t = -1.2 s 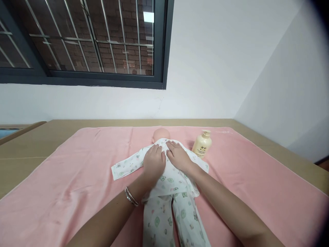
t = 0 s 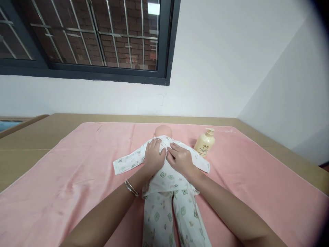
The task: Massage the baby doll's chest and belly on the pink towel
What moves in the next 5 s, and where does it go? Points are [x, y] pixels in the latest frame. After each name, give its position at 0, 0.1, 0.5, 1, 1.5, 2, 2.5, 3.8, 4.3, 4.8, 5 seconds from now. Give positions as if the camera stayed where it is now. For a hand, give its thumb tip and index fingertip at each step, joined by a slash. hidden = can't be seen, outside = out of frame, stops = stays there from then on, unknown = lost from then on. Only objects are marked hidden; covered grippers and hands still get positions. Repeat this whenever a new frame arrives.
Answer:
right hand: [169, 152]/[165, 148] [169, 153]/[165, 150] [169, 152]/[167, 147] [169, 147]/[168, 141] [169, 147]/[168, 140] [169, 148]/[168, 140] [171, 149]/[169, 138] [170, 150]/[169, 143] [168, 148]/[169, 139] [168, 150]/[168, 137] [165, 153]/[164, 142]

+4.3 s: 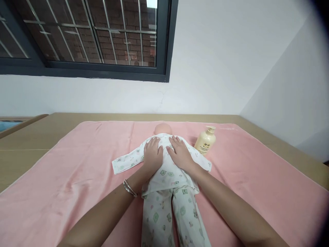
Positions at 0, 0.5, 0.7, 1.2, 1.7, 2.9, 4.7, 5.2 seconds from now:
left hand: [160, 146]/[160, 139] [159, 148]/[161, 141] [158, 147]/[161, 141] [159, 146]/[160, 140] [166, 148]/[165, 141] [181, 128]/[193, 131] [163, 141]/[185, 135] unknown
right hand: [167, 147]/[169, 138] [167, 149]/[167, 135] [164, 152]/[162, 141] [163, 153]/[162, 140] [170, 153]/[168, 142] [209, 130]/[207, 131] [173, 165]/[179, 133] [168, 197]/[169, 152]

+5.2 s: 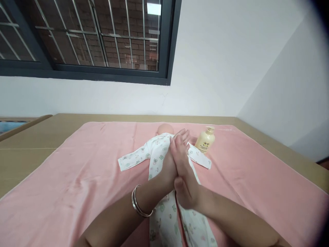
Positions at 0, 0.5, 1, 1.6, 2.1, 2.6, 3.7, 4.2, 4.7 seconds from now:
right hand: [178, 181]/[178, 144] [175, 144]/[178, 126] [168, 147]/[161, 141] [168, 153]/[161, 145] [169, 159]/[161, 152] [172, 150]/[172, 141] [174, 142]/[173, 136] [173, 148]/[173, 140] [173, 146]/[172, 137]

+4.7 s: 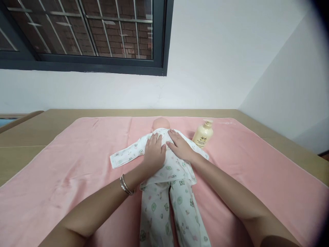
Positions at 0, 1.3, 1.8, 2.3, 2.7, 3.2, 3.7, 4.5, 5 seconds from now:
left hand: [163, 144]/[162, 135] [162, 139]/[161, 134] [165, 144]/[162, 136] [163, 145]/[161, 136] [159, 137]/[158, 131] [164, 149]/[162, 143] [161, 139]/[160, 134] [159, 144]/[157, 135] [157, 147]/[156, 135]
right hand: [167, 142]/[167, 132] [165, 148]/[164, 140] [167, 142]/[166, 133] [167, 144]/[167, 135] [165, 148]/[165, 137] [166, 141]/[165, 133] [165, 150]/[162, 141] [168, 143]/[167, 131] [165, 149]/[162, 134]

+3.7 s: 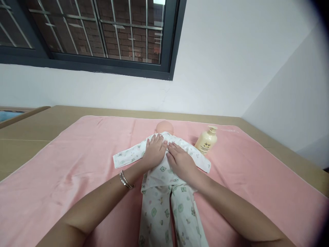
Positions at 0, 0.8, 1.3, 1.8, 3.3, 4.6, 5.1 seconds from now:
left hand: [165, 142]/[163, 137] [163, 146]/[161, 138] [161, 150]/[161, 137] [161, 149]/[160, 136] [196, 138]/[204, 145] [164, 135]/[180, 136] [160, 136]/[166, 133]
right hand: [168, 153]/[166, 144] [172, 147]/[171, 134] [169, 152]/[167, 137] [164, 156]/[161, 141] [203, 129]/[206, 125] [158, 232]/[157, 177] [165, 155]/[164, 137]

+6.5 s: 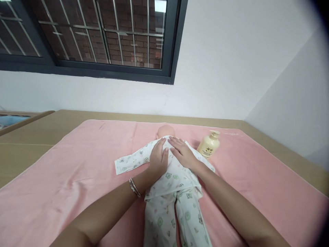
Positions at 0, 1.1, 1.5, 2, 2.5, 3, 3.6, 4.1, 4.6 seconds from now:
left hand: [166, 148]/[166, 139] [168, 150]/[167, 143] [166, 147]/[166, 144] [167, 150]/[165, 149] [165, 146]/[165, 147] [168, 146]/[165, 143] [169, 155]/[166, 153] [167, 146]/[165, 140] [167, 148]/[165, 141]
right hand: [171, 149]/[166, 140] [174, 149]/[171, 139] [172, 153]/[168, 147] [172, 152]/[170, 145] [173, 151]/[168, 147] [175, 149]/[170, 143] [171, 147]/[174, 138] [172, 156]/[169, 151] [172, 150]/[172, 141]

